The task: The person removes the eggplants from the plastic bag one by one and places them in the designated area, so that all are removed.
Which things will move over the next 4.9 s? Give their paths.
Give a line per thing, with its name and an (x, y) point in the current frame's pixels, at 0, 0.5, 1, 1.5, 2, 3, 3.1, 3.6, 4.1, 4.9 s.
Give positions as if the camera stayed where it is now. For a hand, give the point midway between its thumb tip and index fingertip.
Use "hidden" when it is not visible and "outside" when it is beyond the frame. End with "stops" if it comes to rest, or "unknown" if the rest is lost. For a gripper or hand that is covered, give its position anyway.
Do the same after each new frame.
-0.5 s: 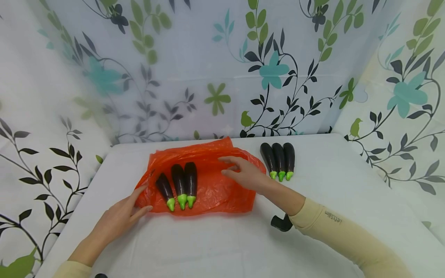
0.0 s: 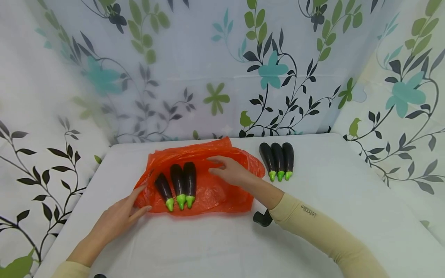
dark purple eggplant with green stem: (190, 183) (190, 183) (190, 183) (190, 183) (189, 183) (199, 179) (200, 178) (205, 185) (222, 181) (254, 171)
right hand: (204, 165) (191, 171) (185, 176) (183, 181) (182, 183) (190, 176) (191, 177) (197, 183) (217, 180) (250, 171)

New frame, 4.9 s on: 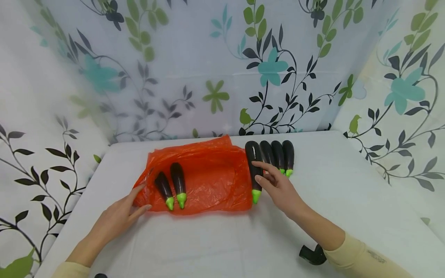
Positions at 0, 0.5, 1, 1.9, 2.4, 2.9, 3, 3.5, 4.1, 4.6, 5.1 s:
dark purple eggplant with green stem: (254, 169) (278, 155) (294, 150) (301, 153) (300, 156) stops
right hand: (250, 170) (273, 154) (290, 144) (297, 148) (296, 150) (294, 153) (294, 153) (293, 154) (296, 152) (293, 143) (271, 147)

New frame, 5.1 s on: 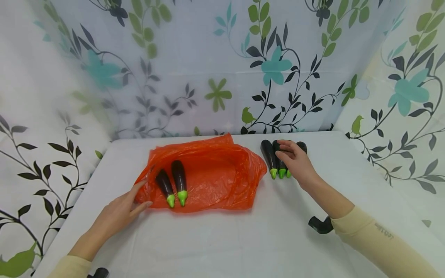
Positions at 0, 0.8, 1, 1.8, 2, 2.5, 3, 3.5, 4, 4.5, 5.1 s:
dark purple eggplant with green stem: (179, 181) (179, 181) (179, 181) (179, 181) (179, 181) (179, 181) (180, 181) (180, 182) (180, 181) (181, 181) (192, 179)
right hand: (274, 146) (242, 162) (233, 164) (201, 166) (193, 165) (177, 173) (174, 182) (174, 186) (174, 187) (175, 185) (186, 181)

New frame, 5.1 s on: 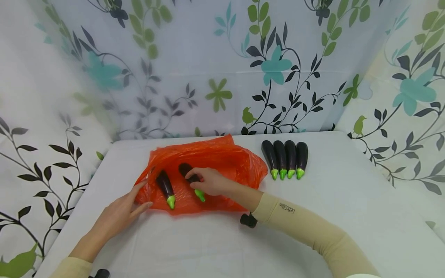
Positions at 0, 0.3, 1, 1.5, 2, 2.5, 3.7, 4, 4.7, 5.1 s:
dark purple eggplant with green stem: (191, 180) (198, 181) (216, 182) (226, 180) (237, 171) (249, 164) (273, 155) (281, 157) (287, 162) (287, 168)
right hand: (185, 182) (191, 181) (210, 184) (221, 183) (235, 175) (247, 168) (270, 156) (278, 156) (282, 161) (282, 165)

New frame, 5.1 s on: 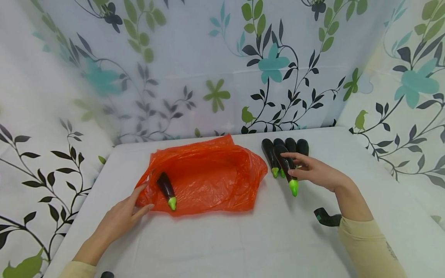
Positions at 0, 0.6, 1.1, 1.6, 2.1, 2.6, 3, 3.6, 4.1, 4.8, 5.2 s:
dark purple eggplant with green stem: (286, 166) (288, 184) (288, 190) (286, 193) (285, 194) (282, 193) stops
right hand: (281, 164) (282, 179) (282, 185) (280, 188) (281, 186) (285, 158) (285, 147) (251, 143) (220, 153) (181, 164) (170, 172)

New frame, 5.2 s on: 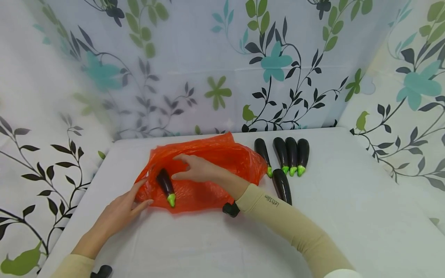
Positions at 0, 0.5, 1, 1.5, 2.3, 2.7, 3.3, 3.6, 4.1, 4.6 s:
dark purple eggplant with green stem: (166, 186) (166, 186) (166, 186) (166, 186) (169, 183) (176, 181) (195, 182) (199, 183) (210, 184) (217, 181)
right hand: (170, 169) (165, 175) (163, 180) (157, 184) (158, 183) (169, 181) (187, 182) (192, 183) (204, 184) (211, 179)

